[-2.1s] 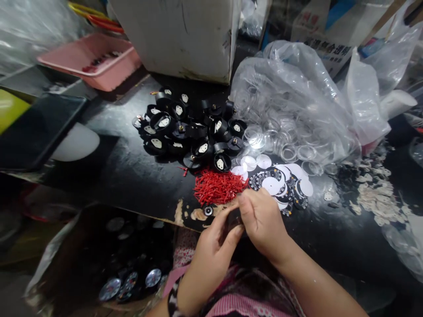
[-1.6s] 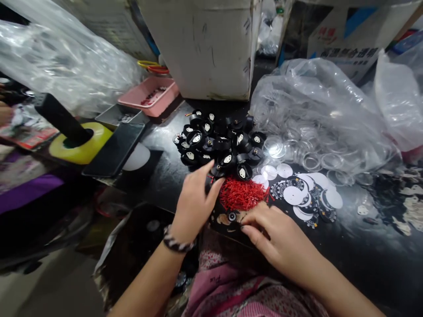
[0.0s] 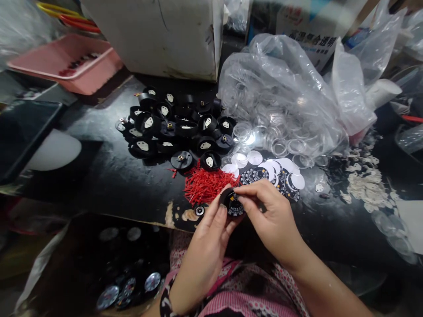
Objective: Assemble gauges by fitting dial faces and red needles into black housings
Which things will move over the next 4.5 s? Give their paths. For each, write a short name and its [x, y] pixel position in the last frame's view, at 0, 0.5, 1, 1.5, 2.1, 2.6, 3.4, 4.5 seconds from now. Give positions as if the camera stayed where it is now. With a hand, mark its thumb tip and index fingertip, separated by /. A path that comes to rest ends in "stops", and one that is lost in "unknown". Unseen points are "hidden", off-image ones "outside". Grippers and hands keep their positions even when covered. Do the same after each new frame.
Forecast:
black round gauge housing: [229, 200] [237, 208] [218, 214] [218, 202] [229, 199] [230, 211] [231, 203] [230, 203]
black printed dial face: [235, 205] [239, 209] [220, 215] [220, 202] [233, 202] stops
left hand: [223, 201]/[227, 188] [233, 212]/[237, 196] [219, 216]/[218, 205] [219, 203]/[221, 194] [233, 207]/[233, 192] [233, 219]/[234, 201] [227, 206]/[233, 193] [230, 202]/[234, 188]
right hand: [245, 198]/[237, 196] [245, 204]/[243, 197] [242, 192]/[242, 195] [239, 202]/[240, 203] [241, 206]/[239, 213] [242, 216]/[247, 232] [241, 203]/[239, 210] [240, 197]/[232, 195]

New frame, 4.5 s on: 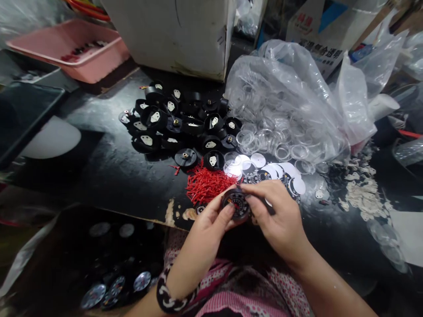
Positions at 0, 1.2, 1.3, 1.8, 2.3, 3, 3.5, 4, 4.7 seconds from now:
black round gauge housing: [186, 158] [188, 157] [184, 158] [222, 210] [228, 214] [233, 204] [236, 206] [227, 211] [237, 207]
black printed dial face: hidden hidden hidden hidden [264, 178] [239, 209] [243, 211] [253, 208] [239, 209]
left hand: [234, 203]/[238, 189] [197, 163]/[187, 141] [199, 169]/[189, 142] [208, 204]/[213, 191] [217, 209]/[227, 199] [232, 207]/[234, 194] [229, 208]/[236, 198] [229, 205]/[233, 202] [237, 212]/[239, 197]
right hand: [246, 199]/[238, 196] [225, 220]/[227, 232] [227, 217]/[225, 218] [221, 226]/[224, 191] [262, 181]/[267, 168] [248, 202]/[235, 192] [249, 200]/[253, 200] [261, 197]/[263, 195] [246, 205]/[246, 200]

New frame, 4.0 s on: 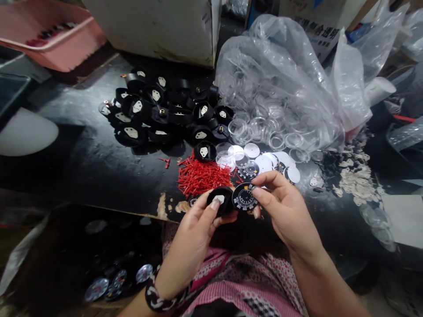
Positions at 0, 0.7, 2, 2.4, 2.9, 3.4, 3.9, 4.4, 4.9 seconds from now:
black round gauge housing: [220, 202] [230, 197] [219, 186] [223, 191] [223, 191] [223, 190] [216, 188] [226, 207] [197, 239]
black printed dial face: [245, 197] [233, 199] [221, 187] [227, 194] [226, 193] [226, 193] [219, 190] hidden hidden
red gauge needle: hidden hidden [226, 196] [229, 197] [227, 196] [222, 193] [218, 191] hidden hidden
clear plastic gauge cover: hidden hidden hidden hidden hidden hidden [245, 162] [230, 204] hidden
left hand: [222, 196]/[226, 192] [230, 203]/[233, 188] [218, 191]/[215, 174] [229, 199]/[228, 184] [225, 200]/[226, 183] [221, 195]/[225, 184] [208, 186]/[220, 179] [237, 211]/[236, 188] [227, 228]/[233, 202]
right hand: [254, 187]/[255, 184] [239, 195]/[239, 190] [233, 195]/[231, 201] [235, 198]/[236, 208] [232, 200]/[236, 209] [234, 191]/[232, 196] [246, 164]/[242, 153] [229, 182]/[234, 199] [203, 216]/[225, 220]

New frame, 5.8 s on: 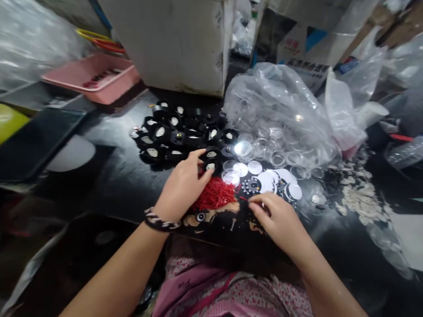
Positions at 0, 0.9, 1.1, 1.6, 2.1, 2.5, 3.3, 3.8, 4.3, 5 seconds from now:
black round gauge housing: [210, 166] [228, 208] [231, 208] [234, 218] [221, 220] [217, 206] [230, 208] [228, 214] [229, 212] [219, 206]
black printed dial face: [251, 186] [231, 210] [233, 209] [235, 221] [223, 221] [217, 207] [232, 210] [231, 211] [230, 212] [219, 207]
red gauge needle: hidden hidden hidden hidden hidden [236, 207] [234, 212] hidden hidden [218, 207]
left hand: [216, 167]/[209, 149] [219, 205]/[226, 196] [228, 210]/[230, 196] [237, 225]/[238, 209] [223, 221]/[223, 209] [218, 207]/[225, 201] [233, 215]/[232, 204] [230, 220]/[231, 208] [226, 210]/[231, 204] [209, 201]/[220, 197]
right hand: [250, 204]/[248, 203] [243, 201]/[240, 199] [238, 203]/[242, 203] [244, 218]/[244, 210] [248, 197]/[249, 199] [240, 209]/[239, 210] [240, 213]/[239, 222] [237, 219]/[242, 233] [237, 210]/[235, 216] [234, 170]/[233, 164]

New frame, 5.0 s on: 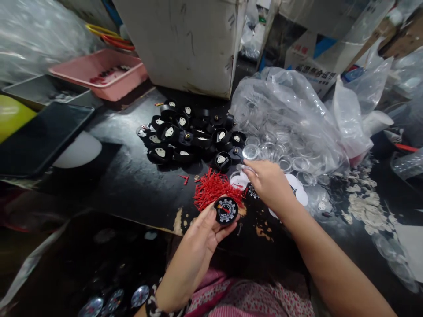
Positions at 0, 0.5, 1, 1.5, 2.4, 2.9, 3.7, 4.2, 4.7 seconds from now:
black round gauge housing: [226, 210] [235, 210] [237, 226] [212, 267] hidden hidden hidden hidden hidden
black round gauge housing: hidden hidden hidden hidden hidden hidden [217, 215] [238, 228] [238, 215]
black printed dial face: [227, 210] [235, 211] hidden hidden hidden hidden hidden hidden hidden
black printed dial face: hidden hidden hidden hidden hidden hidden hidden [282, 194] [257, 219]
red gauge needle: [225, 210] [234, 211] hidden hidden hidden hidden hidden hidden hidden
clear plastic gauge cover: [243, 168] [236, 210] hidden hidden hidden hidden hidden hidden hidden
left hand: [217, 205]/[228, 201] [234, 208]/[236, 193] [247, 230]/[249, 213] [205, 268]/[213, 243] [190, 113]/[185, 110] [191, 118]/[187, 116] [216, 222]/[201, 203] [236, 230]/[235, 215] [224, 209]/[238, 203]
right hand: [241, 173]/[239, 166] [241, 203]/[234, 196] [237, 206]/[247, 219] [246, 216]/[247, 229] [254, 210]/[254, 223] [253, 192]/[248, 175] [239, 235]/[236, 218] [274, 191]/[277, 178] [265, 226]/[254, 219]

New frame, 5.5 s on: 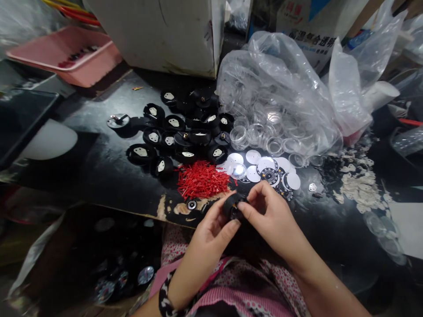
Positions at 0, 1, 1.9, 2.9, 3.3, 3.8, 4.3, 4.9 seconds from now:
black round gauge housing: [234, 207] [216, 198] [228, 200] [234, 198] [233, 198] [235, 193] [237, 208] [242, 222]
black printed dial face: [237, 210] [217, 199] [231, 203] [233, 199] [233, 198] [235, 193] hidden hidden
clear plastic gauge cover: hidden hidden hidden [279, 144] [278, 148] [251, 178] [238, 206] hidden
left hand: [236, 214]/[235, 195] [216, 197]/[222, 189] [231, 208]/[229, 198] [233, 204]/[231, 188] [233, 197]/[234, 186] [224, 191]/[234, 186] [246, 213]/[245, 193] [256, 225]/[262, 215]
right hand: [241, 203]/[248, 203] [235, 200]/[238, 200] [239, 206]/[241, 218] [245, 196]/[244, 202] [273, 151]/[274, 141] [254, 175]/[249, 170] [237, 184]/[245, 201] [237, 205]/[254, 217]

